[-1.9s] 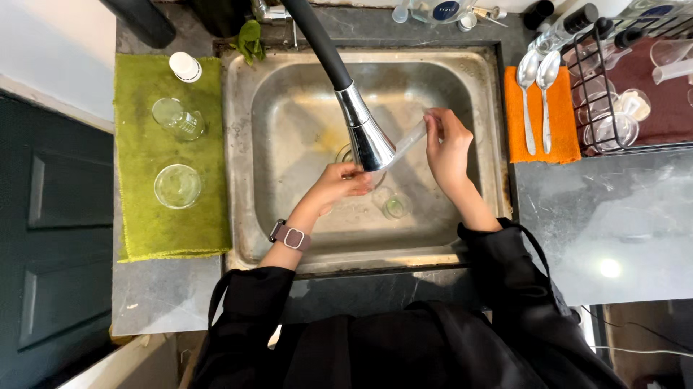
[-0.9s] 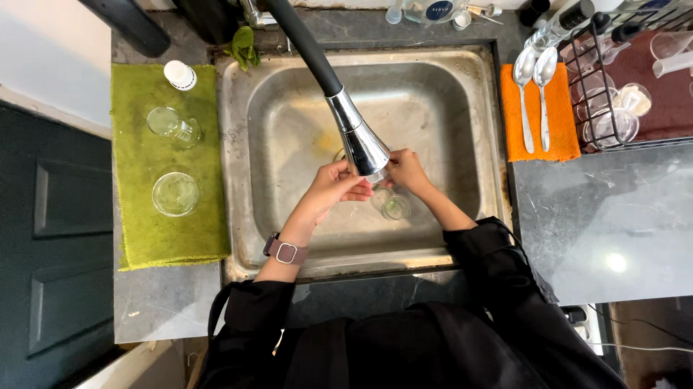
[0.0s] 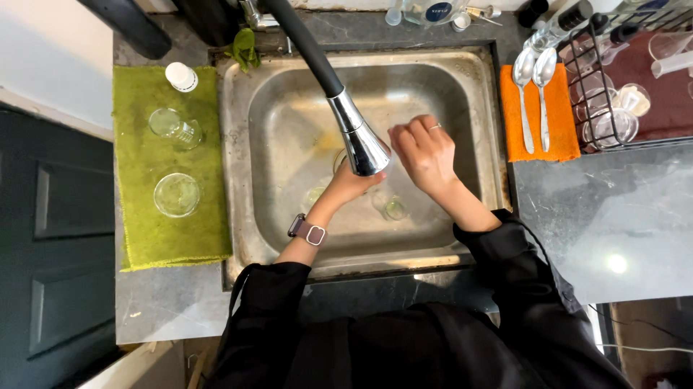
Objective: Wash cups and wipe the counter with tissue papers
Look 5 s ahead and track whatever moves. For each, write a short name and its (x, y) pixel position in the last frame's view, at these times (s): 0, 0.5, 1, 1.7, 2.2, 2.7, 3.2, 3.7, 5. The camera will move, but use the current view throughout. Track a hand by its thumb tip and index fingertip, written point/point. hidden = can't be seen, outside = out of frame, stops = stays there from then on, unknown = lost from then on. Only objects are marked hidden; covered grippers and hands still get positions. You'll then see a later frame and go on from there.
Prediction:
translucent plastic graduated cylinder: (391, 151) (340, 116) (85, 27) (116, 60) (107, 58) stops
small clear glass beaker: (390, 204) (390, 204) (390, 204) (390, 204) (374, 184) (368, 181) (376, 186) (363, 183) (356, 186)
left hand: (396, 174)/(377, 155) (349, 131)/(342, 129) (113, 40)/(92, 63) (145, 68)/(119, 79) (148, 81)/(127, 68) (319, 161)/(314, 138) (369, 157)/(368, 163) (351, 153)/(359, 166) (350, 177)/(355, 184)
right hand: (393, 129)/(400, 135) (383, 152)/(386, 154) (376, 177)/(366, 149) (381, 236)/(376, 188) (367, 195)/(373, 155) (359, 190)/(368, 162) (366, 189)/(376, 161) (375, 194)/(358, 182) (372, 202)/(351, 185)

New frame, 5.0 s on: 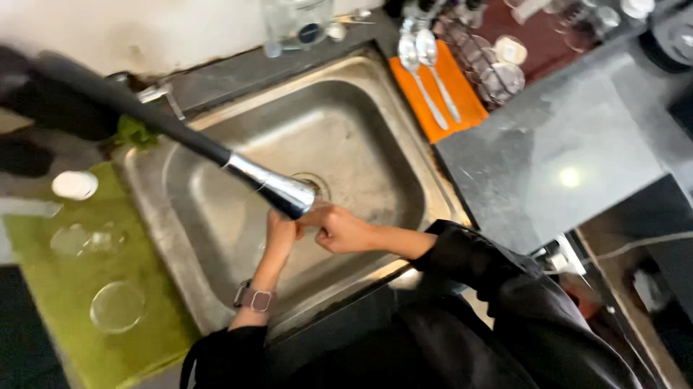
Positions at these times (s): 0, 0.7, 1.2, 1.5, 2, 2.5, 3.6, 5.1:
left hand: (295, 211)/(302, 216) (285, 200)/(297, 196) (283, 189)/(296, 201) (282, 192)/(293, 205) (278, 194)/(293, 202) (282, 187)/(296, 198) (272, 189)/(289, 197) (280, 191)/(291, 200)
right hand: (318, 234)/(291, 226) (310, 230)/(287, 232) (310, 211)/(316, 215) (306, 215)/(287, 222) (300, 223)/(280, 226) (298, 202)/(284, 210) (297, 211)/(302, 212) (313, 227)/(303, 219)

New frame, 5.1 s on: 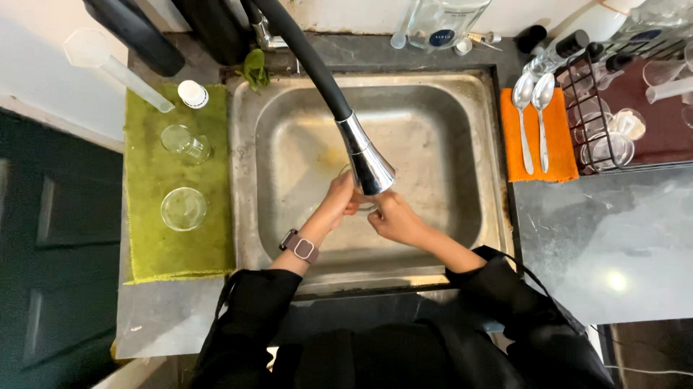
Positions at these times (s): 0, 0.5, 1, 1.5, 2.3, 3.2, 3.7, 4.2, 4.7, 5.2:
small clear glass beaker: (365, 199) (373, 197) (366, 199) (372, 198) (362, 200) (361, 203) (374, 200) (363, 195) (381, 199) (374, 200)
left hand: (357, 169)/(360, 182) (339, 160)/(342, 158) (356, 173)/(362, 176) (377, 189)/(378, 194) (366, 176)/(365, 192) (351, 172)/(357, 185) (360, 166)/(377, 188) (348, 167)/(358, 168) (373, 179)/(385, 189) (364, 174)/(372, 182)
right hand: (373, 214)/(366, 203) (363, 195)/(376, 183) (357, 192)/(374, 183) (366, 191)/(382, 168) (373, 207)/(370, 198) (364, 211)/(358, 203) (362, 194)/(376, 185) (353, 187)/(373, 182) (371, 184)/(380, 187) (364, 202)/(379, 190)

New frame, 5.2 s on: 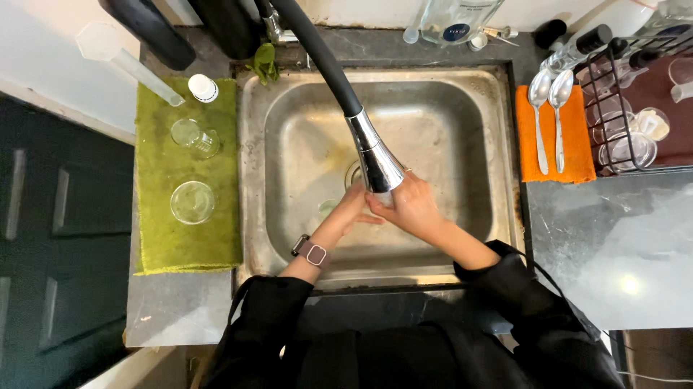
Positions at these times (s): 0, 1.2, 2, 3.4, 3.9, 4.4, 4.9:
small clear glass beaker: (379, 198) hidden (381, 201) (371, 204) (364, 199) (385, 197) (382, 198)
left hand: (370, 171)/(378, 179) (266, 178)/(266, 167) (301, 176)/(304, 167) (364, 177)/(370, 184) (336, 162)/(344, 164) (397, 190)/(391, 171) (360, 163)/(363, 162)
right hand: (369, 200)/(385, 188) (358, 174)/(361, 151) (364, 208)/(374, 181) (377, 205)/(387, 169) (361, 203)/(382, 196) (396, 160)/(380, 171) (367, 212)/(387, 186)

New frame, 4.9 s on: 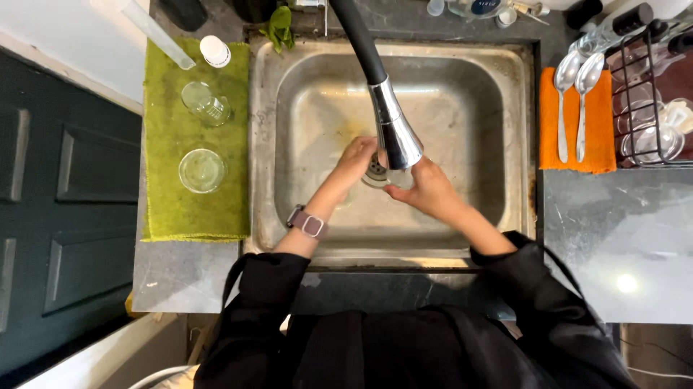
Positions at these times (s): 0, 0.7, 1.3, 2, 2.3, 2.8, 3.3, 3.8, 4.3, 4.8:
small clear glass beaker: (397, 176) (372, 164) (96, 91) (166, 112) stops
small clear glass beaker: (340, 196) (340, 196) (340, 196) (398, 184) (388, 181) (374, 183) (379, 179) (376, 183) (374, 181) (371, 170)
left hand: (376, 140)/(378, 140) (379, 182)/(368, 150) (144, 98)/(89, 64) (176, 125)/(112, 70) (368, 155)/(359, 145) (374, 148)/(374, 160) (374, 149)/(375, 161) (372, 150)/(374, 161) (366, 150)/(369, 164) (361, 145)/(368, 156)
right hand: (382, 189)/(403, 164) (386, 150)/(373, 164) (342, 219)/(338, 173) (385, 192)/(403, 170) (382, 185)/(400, 150) (384, 196)/(382, 191) (377, 200)/(364, 181) (387, 180)/(379, 165) (383, 183)/(384, 179) (372, 181)/(366, 180)

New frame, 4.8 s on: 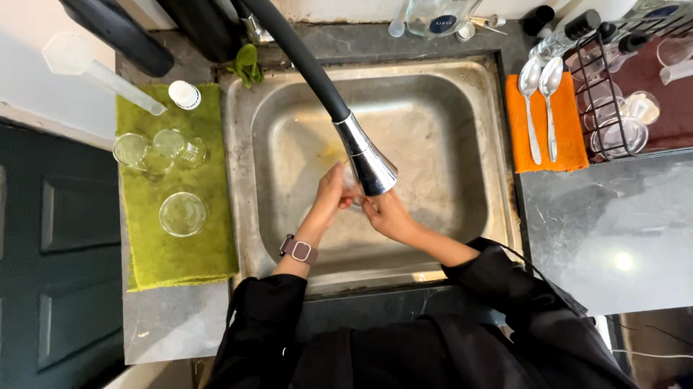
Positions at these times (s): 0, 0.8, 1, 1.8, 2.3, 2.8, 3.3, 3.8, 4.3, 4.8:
small clear glass beaker: (353, 186) (364, 198) (363, 197) (358, 189) (358, 193) (362, 196) (366, 191) (368, 186) (369, 189) (351, 191)
left hand: (341, 163)/(349, 172) (353, 167)/(359, 182) (350, 166)/(361, 172) (349, 163)/(358, 170) (342, 162)/(352, 166) (351, 167)/(359, 176) (348, 177)/(344, 169) (311, 191)/(308, 188) (302, 193)/(299, 193) (344, 164)/(353, 183)
right hand: (356, 198)/(350, 197) (373, 208)/(370, 204) (374, 200)/(367, 175) (365, 205)/(364, 207) (368, 192)/(353, 187) (374, 205)/(370, 199) (371, 187)/(348, 182) (391, 199)/(376, 198) (390, 199)/(378, 200) (376, 200)/(364, 203)

